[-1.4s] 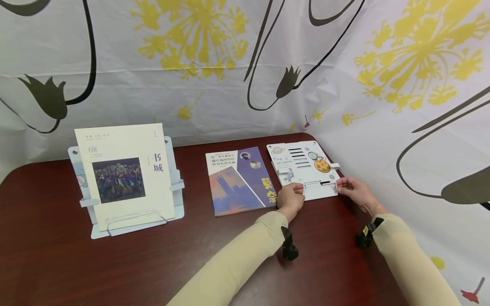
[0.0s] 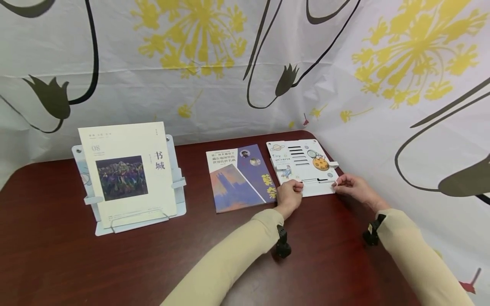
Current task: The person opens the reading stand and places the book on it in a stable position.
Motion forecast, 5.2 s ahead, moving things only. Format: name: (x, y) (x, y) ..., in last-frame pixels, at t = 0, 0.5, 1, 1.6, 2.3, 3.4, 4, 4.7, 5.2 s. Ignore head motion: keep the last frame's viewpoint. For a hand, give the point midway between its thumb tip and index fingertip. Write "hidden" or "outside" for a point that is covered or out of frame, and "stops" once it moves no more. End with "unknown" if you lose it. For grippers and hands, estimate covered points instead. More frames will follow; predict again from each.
white reading stand with space cartoons: (302, 167) (304, 166) (304, 166) (303, 167) (303, 167) (308, 163) (311, 163) (317, 164) (318, 169)
left hand: (307, 190) (300, 177) (275, 163) (277, 162) (279, 163) (284, 160) (285, 159) (286, 152) (317, 124)
right hand: (341, 188) (343, 173) (337, 154) (332, 159) (332, 160) (339, 155) (346, 159) (353, 166) (358, 175)

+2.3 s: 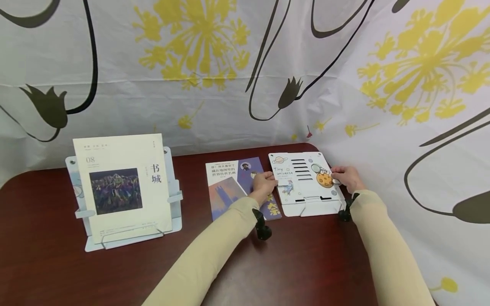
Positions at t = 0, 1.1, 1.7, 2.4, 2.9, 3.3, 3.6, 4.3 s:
white reading stand with space cartoons: (305, 181) (311, 178) (314, 178) (320, 179) (322, 184) (326, 189) (326, 193) (321, 201)
left hand: (280, 176) (285, 173) (287, 173) (288, 166) (320, 138) (345, 154) (348, 161) (345, 167)
right hand: (336, 174) (343, 170) (351, 173) (359, 182) (364, 192) (366, 201) (366, 210) (360, 221)

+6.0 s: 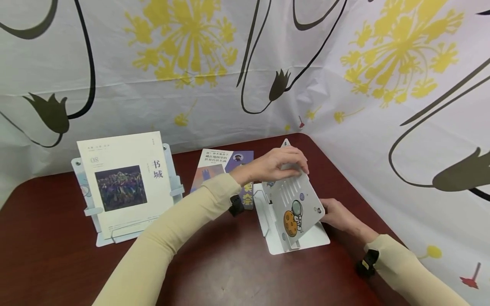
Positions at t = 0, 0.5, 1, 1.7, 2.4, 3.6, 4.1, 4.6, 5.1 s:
white reading stand with space cartoons: (289, 202) (288, 203) (287, 204) (287, 205) (286, 208) (284, 214) (285, 215) stops
left hand: (308, 174) (304, 175) (303, 176) (303, 178) (308, 182) (312, 190) (316, 194) (319, 195) (322, 197)
right hand: (314, 213) (309, 218) (309, 220) (315, 225) (312, 231) (304, 235) (307, 238) stops

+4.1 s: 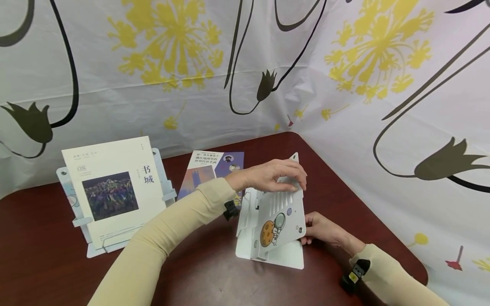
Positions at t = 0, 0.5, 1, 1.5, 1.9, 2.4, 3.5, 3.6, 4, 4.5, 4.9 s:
left hand: (305, 191) (307, 192) (310, 193) (311, 195) (310, 196) (309, 198) (311, 198) (311, 198) (311, 189) (284, 169) (284, 176)
right hand: (298, 234) (300, 234) (301, 234) (301, 234) (300, 237) (299, 237) (300, 242) (300, 242) (302, 244) (296, 267) (277, 257)

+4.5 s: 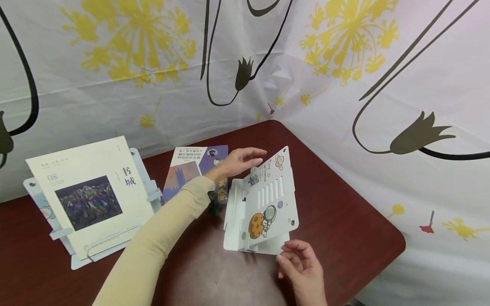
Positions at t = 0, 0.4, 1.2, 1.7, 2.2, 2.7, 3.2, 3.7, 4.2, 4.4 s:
white reading stand with space cartoons: (266, 202) (267, 203) (273, 195) (273, 179) (268, 164) (258, 153) (256, 150) stops
left hand: (269, 157) (269, 164) (264, 160) (252, 153) (238, 149) (229, 153) (229, 153) (211, 150) (180, 158) (179, 162)
right hand: (287, 250) (268, 244) (283, 230) (301, 203) (304, 168) (294, 146) (290, 140) (284, 148) (234, 184) (231, 185)

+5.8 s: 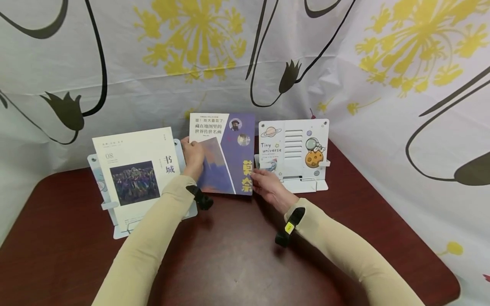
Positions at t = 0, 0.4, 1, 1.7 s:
purple and white book: (221, 154) (225, 148) (260, 125) (293, 116)
left hand: (196, 140) (198, 137) (229, 120) (262, 113)
right hand: (255, 172) (260, 163) (300, 137) (327, 128)

